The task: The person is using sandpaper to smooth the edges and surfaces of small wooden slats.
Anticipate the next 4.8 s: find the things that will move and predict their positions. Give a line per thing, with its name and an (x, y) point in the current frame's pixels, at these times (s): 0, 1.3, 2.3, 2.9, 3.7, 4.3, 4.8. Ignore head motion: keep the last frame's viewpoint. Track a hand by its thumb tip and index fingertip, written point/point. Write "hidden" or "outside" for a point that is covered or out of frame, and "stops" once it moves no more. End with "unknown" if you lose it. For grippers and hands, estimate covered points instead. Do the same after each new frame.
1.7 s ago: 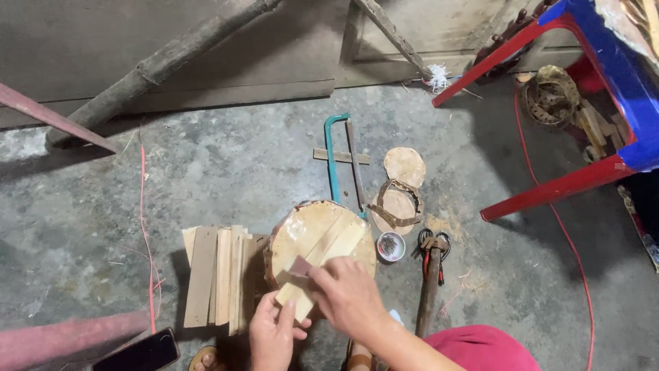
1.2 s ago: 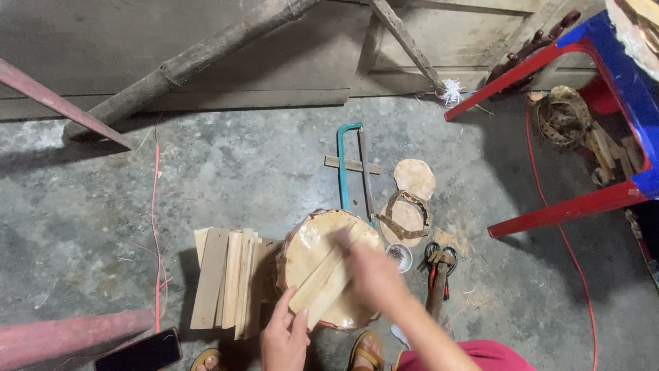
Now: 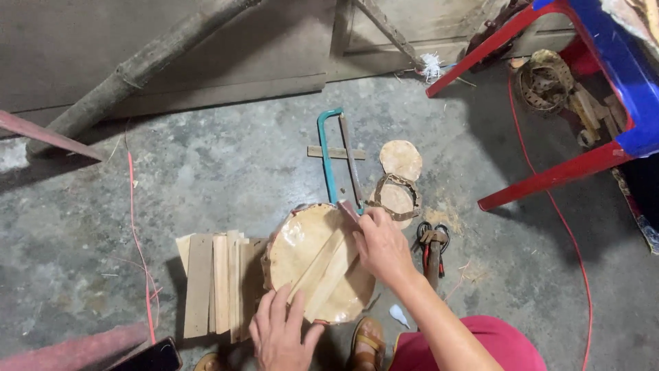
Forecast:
pale wooden slat: (324, 272) (328, 288) (334, 272) (332, 271) (319, 272) (306, 274) (310, 265)
folded reddish-brown sandpaper: (348, 211) (342, 231) (319, 263) (337, 236) (329, 223) (364, 210) (278, 308)
left hand: (323, 324)/(300, 292) (312, 310)/(311, 300) (305, 312)/(301, 299) (309, 309)/(307, 299) (288, 308)/(298, 304) (265, 304)/(266, 287) (272, 304)/(272, 292)
right hand: (358, 232)/(366, 232) (353, 256)/(343, 234) (348, 284)/(316, 268) (354, 265)/(336, 246) (337, 247)/(327, 240) (372, 241)/(359, 226) (302, 320)/(278, 307)

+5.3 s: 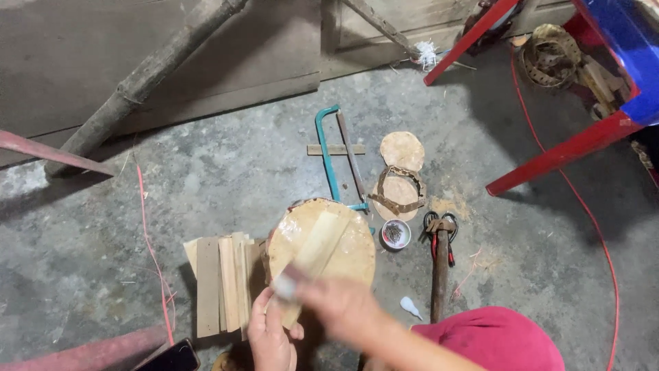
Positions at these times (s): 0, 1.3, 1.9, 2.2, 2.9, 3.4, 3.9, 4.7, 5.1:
pale wooden slat: (309, 264) (310, 263) (313, 268) (312, 269) (317, 260) (336, 269) (291, 271) (303, 263) (284, 269)
folded reddish-brown sandpaper: (289, 281) (291, 266) (323, 217) (302, 252) (356, 193) (365, 190) (378, 181) (279, 304) (379, 183)
left hand: (273, 302)/(276, 288) (299, 309)/(292, 294) (302, 308)/(295, 288) (299, 307)/(293, 289) (301, 306)/(297, 289) (294, 339)/(275, 282) (280, 311)/(282, 285) (255, 315)/(274, 288) (256, 318)/(257, 286)
right hand: (321, 297)/(288, 284) (318, 277)/(298, 264) (331, 242)/(318, 223) (317, 262)/(296, 248) (362, 211)/(357, 191) (377, 206)/(371, 189) (379, 214)/(369, 193) (303, 320)/(284, 310) (383, 221)/(369, 198)

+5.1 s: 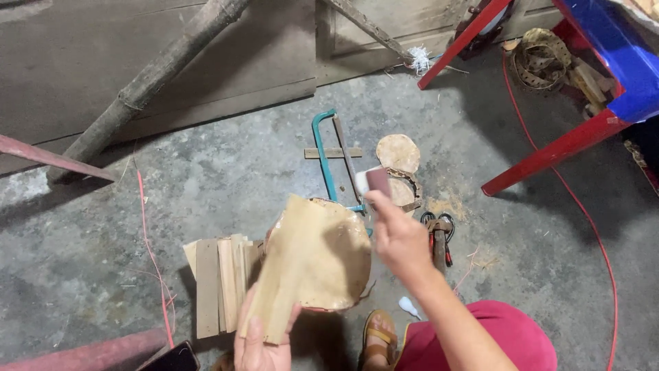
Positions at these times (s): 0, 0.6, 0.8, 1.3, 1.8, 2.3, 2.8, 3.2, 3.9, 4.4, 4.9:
pale wooden slat: (282, 269) (302, 284) (299, 277) (341, 281) (350, 282) (311, 296) (312, 301) (304, 300) (298, 304) (308, 300) (315, 308)
folded reddish-brown sandpaper: (374, 183) (310, 233) (293, 254) (376, 181) (371, 196) (341, 214) (320, 247) (323, 236) (316, 239) (331, 220) (300, 266)
left hand: (255, 318)/(256, 287) (297, 316)/(290, 289) (294, 316)/(287, 296) (325, 325)/(327, 310) (358, 359)/(310, 293) (281, 320)/(326, 301) (284, 315)/(332, 323) (275, 319)/(323, 329) (273, 312)/(317, 306) (280, 314)/(329, 320) (293, 314)/(336, 329)
right hand: (378, 220)/(364, 199) (330, 253)/(315, 249) (320, 285)/(295, 273) (380, 211)/(371, 191) (379, 211)/(366, 196) (359, 250)/(342, 234) (330, 274)/(318, 263) (351, 246)/(335, 248) (337, 262)/(316, 257) (362, 242)/(337, 233) (316, 277)/(309, 274)

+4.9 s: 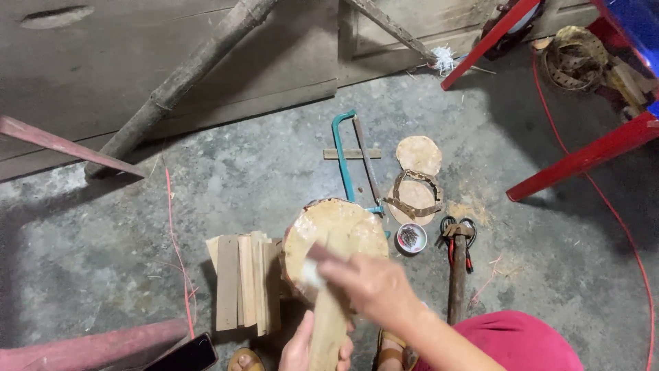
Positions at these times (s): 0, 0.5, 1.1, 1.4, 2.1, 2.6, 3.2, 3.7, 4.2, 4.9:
pale wooden slat: (332, 307) (315, 302) (317, 303) (307, 294) (310, 302) (284, 248) (313, 254) (311, 261) (313, 255) (321, 263)
folded reddish-brown sandpaper: (318, 264) (302, 302) (313, 268) (322, 265) (302, 273) (288, 252) (305, 220) (307, 216) (321, 266) (341, 220)
left hand: (310, 311)/(352, 329) (307, 308)/(328, 316) (312, 311)/(310, 290) (305, 304)/(302, 282) (301, 304)/(313, 287) (287, 267)/(284, 232) (295, 253)/(328, 280) (286, 263)/(321, 293) (319, 279)/(320, 254) (303, 278)/(331, 278)
right hand: (334, 276)/(327, 272) (338, 300)/(315, 306) (345, 272)/(328, 276) (358, 285)/(335, 287) (333, 278)/(317, 286) (316, 267)/(297, 258) (320, 232)/(328, 240) (322, 236)/(312, 229) (346, 259)/(330, 258) (360, 244)/(342, 221)

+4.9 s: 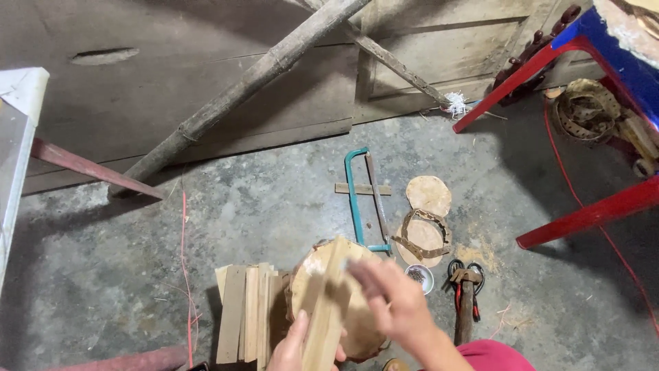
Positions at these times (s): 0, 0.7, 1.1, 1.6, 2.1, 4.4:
pale wooden slat: (327, 307) (328, 313) (328, 311) (318, 302) (314, 298) (308, 309)
folded reddish-brown sandpaper: (350, 267) (330, 280) (330, 283) (299, 328) (292, 337) (382, 230)
left hand: (309, 323)/(337, 323) (310, 322)/(340, 332) (314, 323)/(321, 298) (306, 311)/(312, 292) (294, 315)/(309, 292) (282, 309)/(324, 341)
right hand: (368, 293)/(351, 268) (329, 289)/(326, 272) (345, 315)/(344, 276) (319, 363)/(314, 309) (315, 348)/(298, 323) (391, 256)/(376, 229)

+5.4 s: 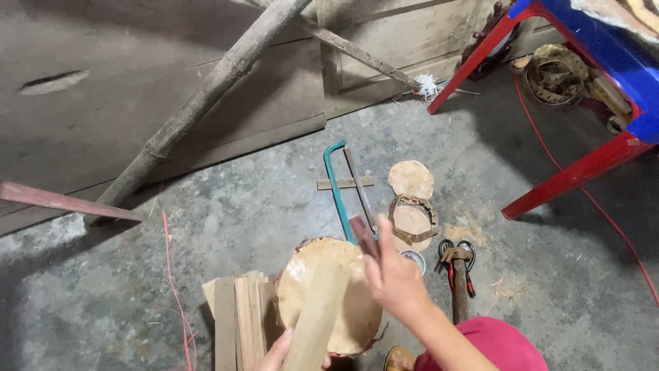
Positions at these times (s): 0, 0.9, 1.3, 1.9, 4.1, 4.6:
pale wooden slat: (317, 317) (300, 304) (333, 319) (296, 300) (326, 307) (305, 314)
folded reddish-brown sandpaper: (364, 236) (279, 347) (356, 250) (285, 335) (333, 246) (299, 301)
left hand: (290, 321)/(329, 355) (284, 320)/(301, 291) (312, 338)/(310, 309) (270, 318)/(317, 308) (298, 323)/(333, 347) (291, 321)/(315, 315)
right hand: (371, 256)/(371, 224) (315, 344)/(292, 335) (354, 269)/(350, 231) (316, 337)/(289, 329) (346, 269)/(330, 248) (323, 321)/(304, 297)

